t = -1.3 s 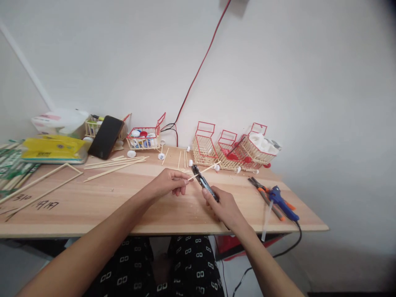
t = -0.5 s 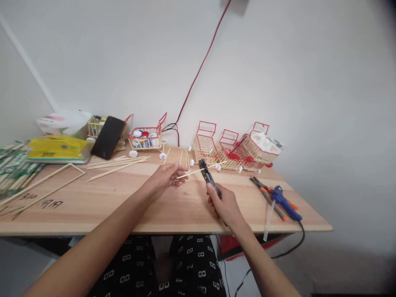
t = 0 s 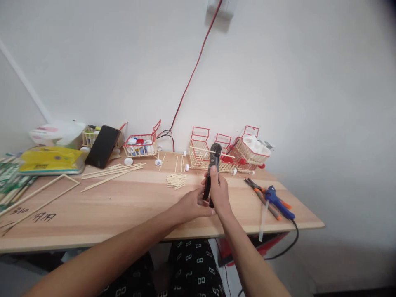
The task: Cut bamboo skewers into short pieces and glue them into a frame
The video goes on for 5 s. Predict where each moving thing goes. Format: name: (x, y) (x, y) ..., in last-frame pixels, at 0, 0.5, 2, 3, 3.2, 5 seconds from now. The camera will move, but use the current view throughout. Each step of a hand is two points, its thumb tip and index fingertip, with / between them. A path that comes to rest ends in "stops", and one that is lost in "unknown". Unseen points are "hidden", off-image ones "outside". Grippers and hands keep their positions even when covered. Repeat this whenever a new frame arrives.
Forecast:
black cutting pliers: (212, 171) (213, 176) (208, 189) (207, 193) (221, 180) (234, 178)
bamboo skewer: (206, 150) (204, 157) (201, 180) (193, 190) (189, 172) hidden
left hand: (219, 217)/(217, 196) (217, 217)/(215, 207) (191, 189)/(189, 197) (189, 192)/(186, 201) (183, 176)/(179, 184) unknown
right hand: (213, 168)/(205, 178) (203, 179)/(202, 191) (205, 197)/(218, 210) (207, 202)/(222, 214) (219, 188)/(222, 202) (231, 179)/(223, 189)

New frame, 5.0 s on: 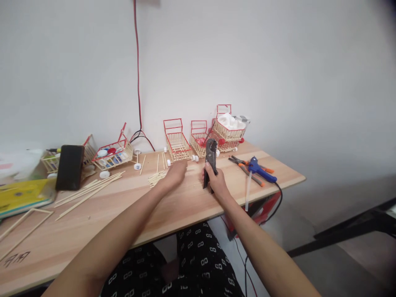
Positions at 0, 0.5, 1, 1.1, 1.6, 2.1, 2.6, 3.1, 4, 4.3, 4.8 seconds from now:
black cutting pliers: (210, 161) (211, 160) (211, 159) (211, 160) (211, 160) (212, 160) (193, 164) (189, 169) stops
bamboo skewer: hidden (175, 174) (172, 172) (173, 174) (175, 173) (176, 175) (178, 184) (174, 177) stops
short bamboo skewer piece: hidden (179, 173) (175, 172) (176, 174) (177, 172) (177, 175) (179, 184) (175, 177) stops
right hand: (207, 163)/(203, 174) (208, 162)/(203, 174) (208, 163)/(204, 173) (208, 162)/(204, 173) (206, 164)/(203, 174) (205, 164)/(203, 174) (185, 171)/(184, 177) (181, 178)/(184, 186) (178, 183)/(184, 188) stops

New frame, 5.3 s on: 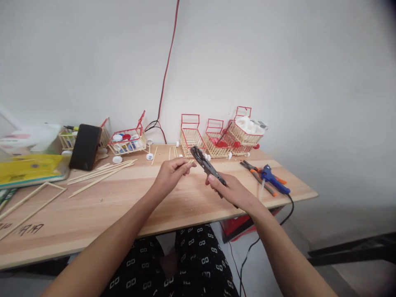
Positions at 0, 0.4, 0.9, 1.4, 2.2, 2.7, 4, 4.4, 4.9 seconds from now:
black cutting pliers: (207, 166) (204, 169) (202, 168) (201, 169) (202, 171) (203, 173) (203, 173) (205, 172) (202, 172)

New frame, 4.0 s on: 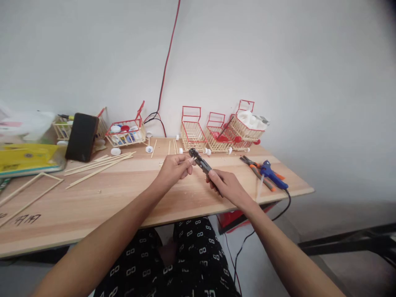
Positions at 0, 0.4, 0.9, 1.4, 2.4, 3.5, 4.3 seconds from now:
black cutting pliers: (204, 167) (206, 166) (203, 165) (204, 166) (217, 156) (219, 162) (213, 162)
bamboo skewer: (191, 161) (194, 161) (191, 161) (192, 161) (203, 168) (187, 165) (191, 164)
short bamboo skewer piece: (192, 163) (195, 162) (192, 163) (193, 163) (204, 169) (198, 158) (193, 161)
left hand: (196, 159)/(193, 169) (198, 159)/(197, 167) (196, 158)/(195, 166) (197, 160)/(196, 168) (206, 169)/(204, 179) (190, 155)/(192, 155) (191, 155)/(192, 154)
right hand: (210, 171)/(209, 184) (212, 170)/(208, 182) (207, 173)/(210, 184) (208, 174)/(212, 186) (208, 166)/(206, 173) (205, 166)/(207, 165) (198, 169)/(199, 170)

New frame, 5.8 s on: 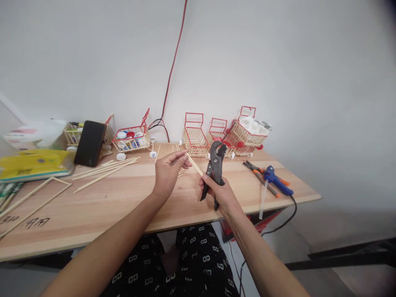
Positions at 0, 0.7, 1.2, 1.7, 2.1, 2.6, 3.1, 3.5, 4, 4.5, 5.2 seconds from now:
black cutting pliers: (215, 168) (228, 162) (228, 160) (235, 159) (239, 156) (211, 153) (216, 164) (198, 173) (197, 171) (224, 157) (223, 157)
bamboo skewer: (195, 165) (198, 161) (199, 161) (202, 161) (206, 161) (201, 175) (194, 169) (192, 180) (192, 178) (204, 173) (205, 174)
short bamboo skewer piece: (196, 164) (199, 158) (200, 159) (203, 159) (207, 159) (203, 175) (196, 169) (194, 180) (194, 178) (206, 174) (206, 175)
left hand: (189, 156)/(190, 151) (186, 155)/(183, 154) (188, 156)/(184, 156) (191, 158)/(188, 157) (194, 160)/(196, 158) (203, 180)/(202, 186) (200, 170)/(199, 173) (199, 173)/(196, 172) (199, 171)/(195, 173) (210, 176)/(209, 180) (210, 177)/(210, 183)
right hand: (203, 175)/(201, 182) (216, 166)/(211, 166) (211, 166)/(211, 163) (219, 163)/(215, 164) (223, 160)/(221, 165) (208, 167)/(207, 169) (205, 177)/(210, 169) (192, 186)/(201, 169) (194, 181)/(199, 171) (211, 167)/(209, 168) (210, 167)/(209, 170)

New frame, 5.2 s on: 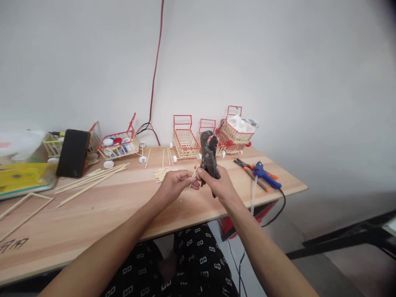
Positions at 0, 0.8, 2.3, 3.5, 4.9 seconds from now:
black cutting pliers: (209, 158) (210, 163) (222, 168) (223, 175) (223, 175)
bamboo skewer: (194, 176) (195, 175) (149, 149) (102, 140) (167, 162)
short bamboo skewer piece: (195, 177) (196, 176) (151, 148) (103, 138) (169, 161)
left hand: (199, 179)/(200, 184) (194, 179)/(198, 185) (156, 147)/(157, 149) (109, 136)/(113, 138) (172, 159)/(173, 164)
right hand: (198, 169)/(199, 171) (200, 172)/(197, 176) (218, 169)/(227, 165) (173, 190)/(178, 176) (179, 157)/(173, 161)

